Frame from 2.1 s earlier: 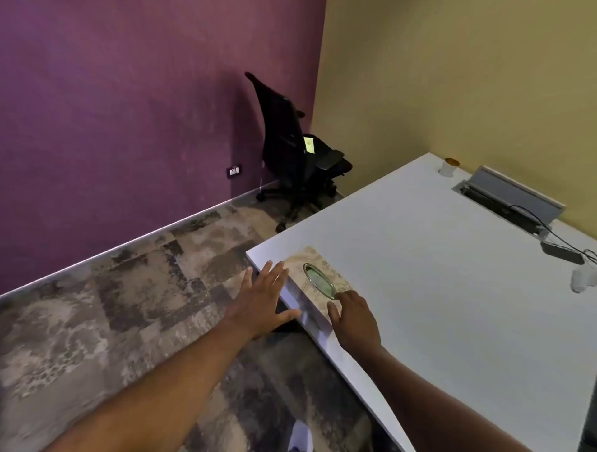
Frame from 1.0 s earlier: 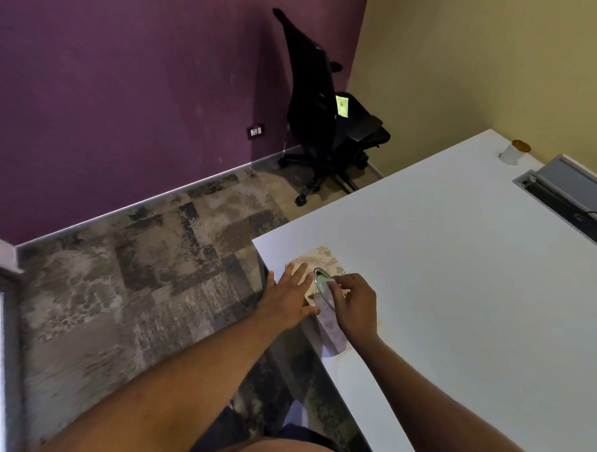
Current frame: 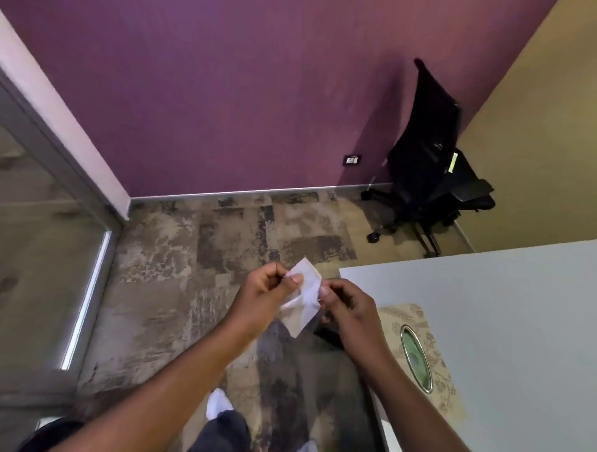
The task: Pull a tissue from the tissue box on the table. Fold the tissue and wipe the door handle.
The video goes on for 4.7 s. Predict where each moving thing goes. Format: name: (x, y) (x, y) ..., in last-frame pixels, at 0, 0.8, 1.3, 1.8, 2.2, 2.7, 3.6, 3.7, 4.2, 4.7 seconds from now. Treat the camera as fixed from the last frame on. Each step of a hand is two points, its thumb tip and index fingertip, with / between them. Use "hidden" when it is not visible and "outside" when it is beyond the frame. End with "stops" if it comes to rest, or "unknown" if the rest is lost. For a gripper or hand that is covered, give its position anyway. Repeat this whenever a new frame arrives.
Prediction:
white paper tissue: (302, 297) (134, 233) (71, 177) outside outside outside outside outside outside outside
left hand: (297, 276)/(294, 287) (108, 199)/(117, 217) (31, 153)/(48, 174) outside outside outside outside outside outside outside
right hand: (311, 289)/(309, 286) (165, 225)/(157, 231) (78, 180)/(97, 189) outside/(18, 143) outside outside outside outside outside outside

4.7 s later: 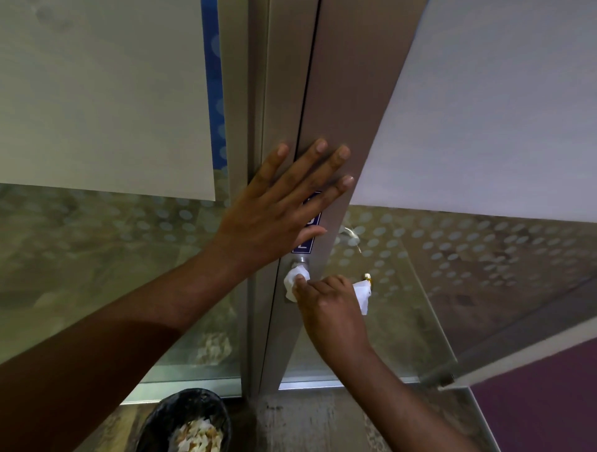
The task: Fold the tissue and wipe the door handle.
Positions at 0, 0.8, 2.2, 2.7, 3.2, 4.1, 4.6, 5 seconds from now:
white paper tissue: (300, 281) (302, 289) (361, 278) (388, 303) (367, 282) (352, 290) (295, 301) (315, 309)
right hand: (310, 303)/(302, 284) (315, 301)/(306, 291) (370, 274)/(367, 271) (394, 303)/(393, 294) (368, 282)/(374, 285) (358, 300)/(366, 290) (310, 307)/(313, 295) (325, 312)/(328, 303)

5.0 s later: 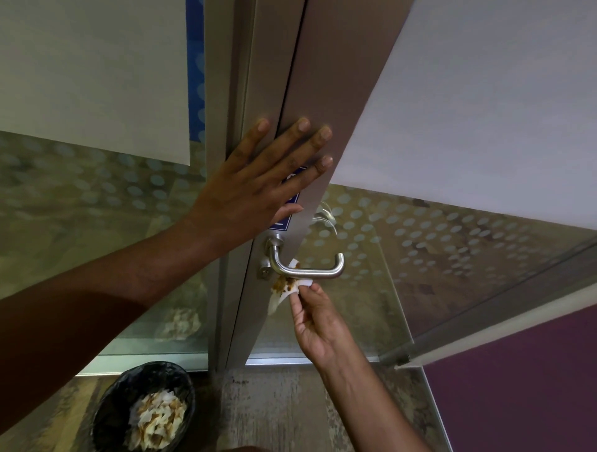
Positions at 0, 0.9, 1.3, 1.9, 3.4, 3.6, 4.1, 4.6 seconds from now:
white paper tissue: (287, 286) (302, 306) (320, 296) (309, 306) (320, 270) (290, 281) (266, 273) (216, 340)
left hand: (299, 198)/(327, 146) (280, 316)/(279, 298) (286, 306)/(308, 285) (302, 317)/(301, 301) (242, 161)/(265, 129) (242, 164)/(269, 133) (219, 209)/(257, 181) (160, 322)/(168, 303)
right hand: (297, 289)/(300, 280) (329, 308)/(343, 303) (334, 307)/(336, 294) (314, 316)/(312, 299) (317, 285)/(316, 265) (285, 287)/(283, 272) (264, 284)/(258, 272) (233, 331)/(212, 328)

